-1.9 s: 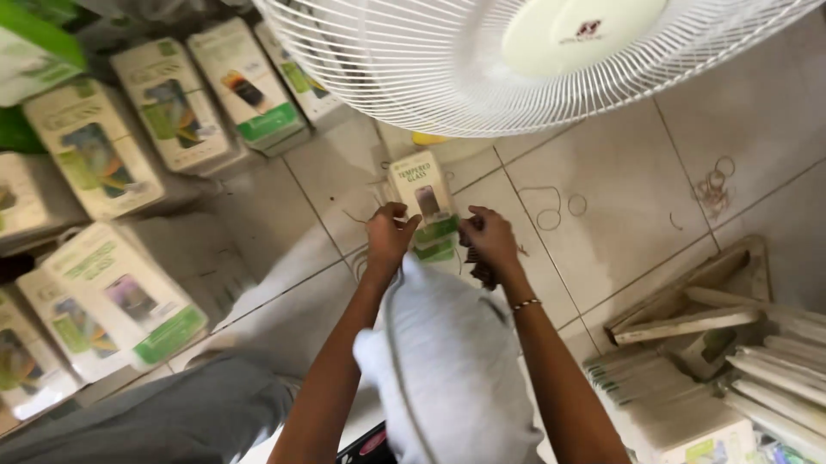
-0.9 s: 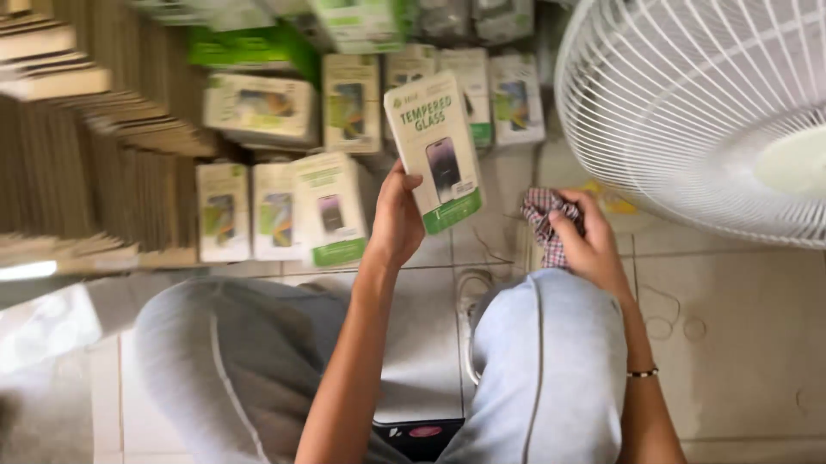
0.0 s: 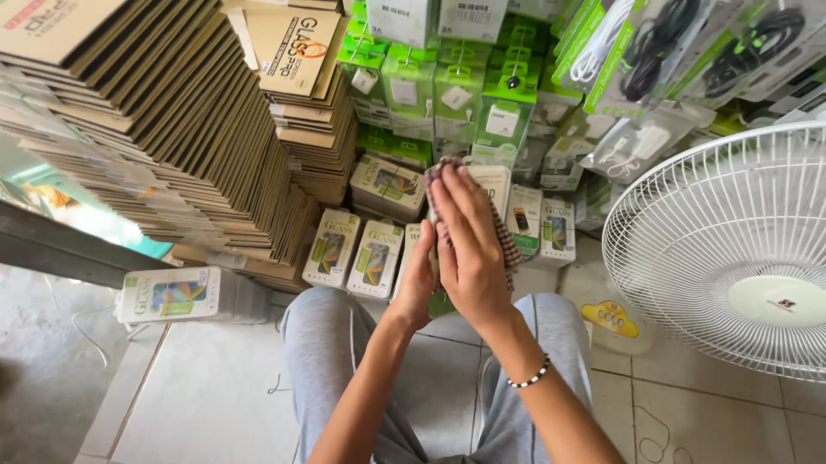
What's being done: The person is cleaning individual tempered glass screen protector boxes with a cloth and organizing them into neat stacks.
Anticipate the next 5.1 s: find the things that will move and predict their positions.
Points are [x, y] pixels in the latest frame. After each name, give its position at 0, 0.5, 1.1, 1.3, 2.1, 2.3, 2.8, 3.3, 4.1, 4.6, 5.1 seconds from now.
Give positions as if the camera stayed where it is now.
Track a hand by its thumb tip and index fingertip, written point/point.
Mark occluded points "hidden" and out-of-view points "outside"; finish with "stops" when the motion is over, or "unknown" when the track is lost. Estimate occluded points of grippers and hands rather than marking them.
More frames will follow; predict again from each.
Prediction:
checkered cleaning cloth: [480, 219] [510, 209] [411, 255] [460, 244] [454, 296] [472, 318] [482, 243] [491, 289] [472, 240] [494, 229] [452, 256]
white and green tempered glass box: [471, 232] [450, 239] [445, 219] [448, 244] [447, 234] [447, 249] [467, 259] [435, 262] [466, 310] [463, 309] [442, 272]
left hand: [423, 226]/[461, 216] [406, 220]/[469, 221] [393, 218]/[434, 207] [409, 231]/[461, 220] [408, 223]/[462, 212] [405, 224]/[452, 214] [441, 239]/[485, 235] [415, 244]/[433, 233] [460, 269]/[488, 249] [433, 275]/[482, 283] [409, 245]/[459, 221]
right hand: [452, 216]/[448, 174] [524, 185]/[527, 146] [417, 268]/[415, 226] [464, 256]/[482, 215] [426, 306]/[414, 275] [441, 341]/[428, 314] [482, 240]/[486, 199] [499, 295]/[493, 268] [500, 226]/[473, 226] [517, 202]/[505, 216] [444, 278]/[435, 238]

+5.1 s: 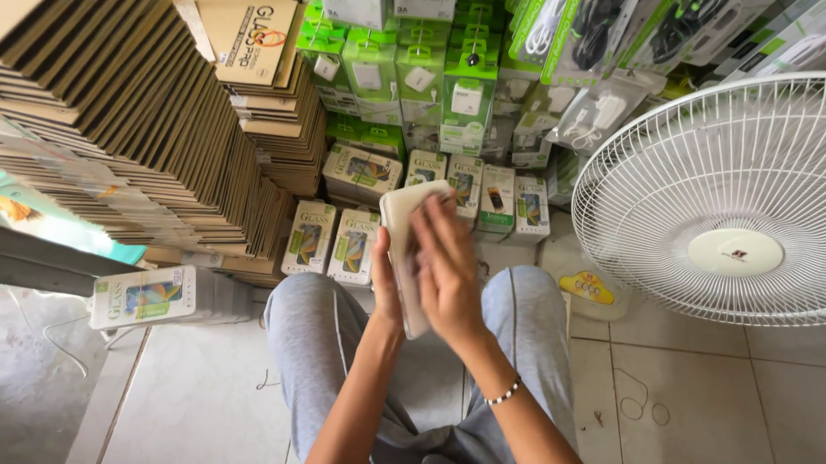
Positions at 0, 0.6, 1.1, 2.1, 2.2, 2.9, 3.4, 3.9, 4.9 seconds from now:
checkered cleaning cloth: [423, 238] [433, 277] [443, 254] [559, 384] [556, 379] [508, 196] [399, 220] [474, 190] [417, 271]
white and green tempered glass box: [416, 255] [403, 236] [396, 245] [384, 247] stops
white and green tempered glass box: hidden hidden [540, 283] [553, 327] [550, 323] [444, 194] [431, 255] [384, 241] [388, 235]
left hand: [380, 231]/[430, 203] [387, 232]/[391, 209] [382, 242]/[378, 219] [538, 350]/[537, 323] [541, 346]/[528, 311] [410, 198]/[443, 184] [387, 242]/[420, 225] [332, 221]/[412, 209] [340, 218]/[408, 199]
right hand: [416, 262]/[405, 222] [426, 253]/[435, 257] [435, 236]/[447, 244] [565, 357]/[572, 356] [564, 353]/[570, 353] [515, 177]/[515, 158] [404, 237]/[388, 195] [497, 166]/[488, 131] [425, 293]/[426, 254]

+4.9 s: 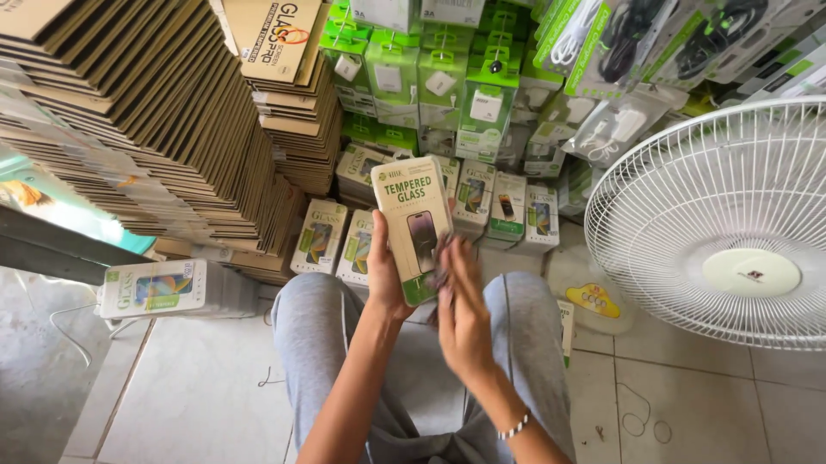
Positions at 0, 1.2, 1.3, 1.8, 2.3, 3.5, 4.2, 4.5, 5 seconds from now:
checkered cleaning cloth: [443, 264] [448, 226] [469, 217] [463, 301] [420, 289] [437, 277] [584, 299] [586, 398] [551, 392]
white and green tempered glass box: [417, 229] [456, 248] [452, 251] [427, 238] [448, 246] [408, 241] [398, 253] stops
left hand: [372, 211]/[435, 196] [427, 236]/[461, 231] [430, 237]/[460, 225] [410, 228]/[370, 191] [415, 236]/[461, 231] [402, 240]/[400, 219] [494, 274]/[507, 262] [534, 332]/[541, 325] [538, 355]/[529, 327]
right hand: [449, 285]/[452, 249] [453, 231]/[450, 187] [473, 216]/[481, 174] [468, 284]/[472, 264] [435, 296]/[426, 261] [431, 248]/[437, 248] [587, 271]/[592, 274] [591, 364]/[597, 370] [566, 365]/[567, 360]

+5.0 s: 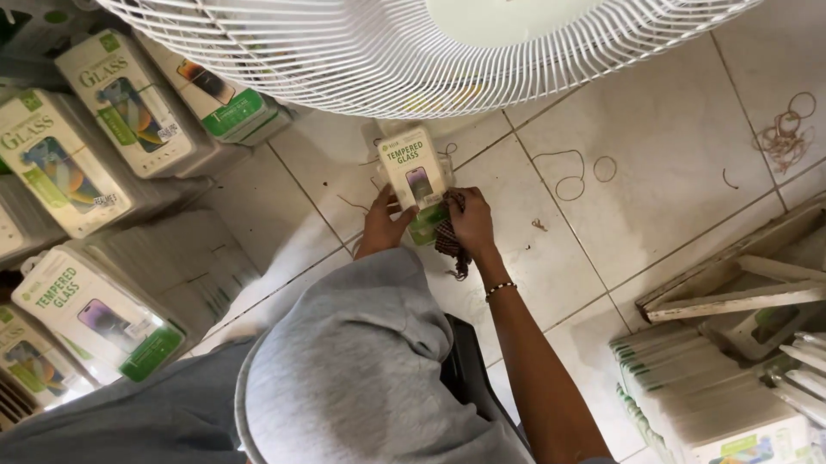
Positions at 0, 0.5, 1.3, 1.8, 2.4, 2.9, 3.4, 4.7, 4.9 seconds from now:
checkered cleaning cloth: [452, 238] [294, 206] outside outside outside outside outside outside outside
white and green tempered glass box: [414, 178] [222, 168] outside outside outside [57, 339] [2, 384] [105, 424] [177, 332]
left hand: [417, 209]/[391, 183] [234, 197]/[214, 160] outside outside outside outside outside outside outside/[39, 318]
right hand: [449, 199]/[449, 189] [271, 172]/[247, 142] unknown

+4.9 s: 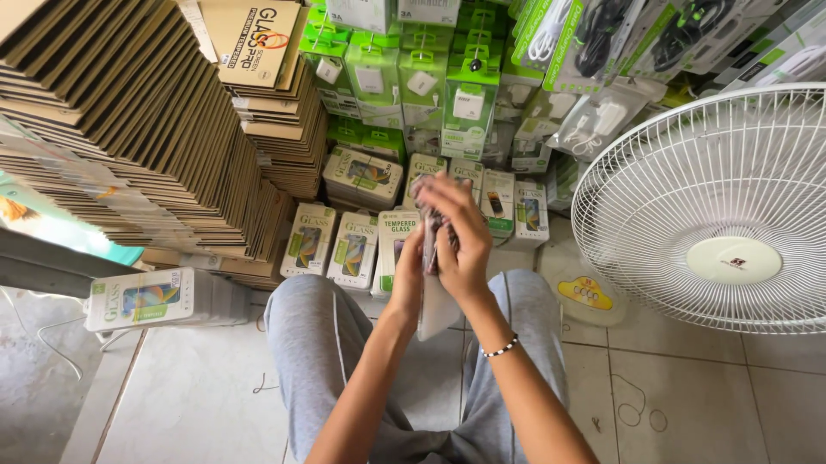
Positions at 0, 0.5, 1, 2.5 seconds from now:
checkered cleaning cloth: [435, 219] [448, 223] [416, 302] [563, 386]
white and green tempered glass box: [438, 277] [428, 252] [411, 266] [351, 236]
left hand: [418, 229]/[441, 223] [407, 224]/[424, 190] [401, 236]/[410, 234] [515, 336]/[511, 316]
right hand: [441, 216]/[423, 196] [441, 225]/[449, 184] [415, 284]/[418, 257] [568, 347]/[574, 350]

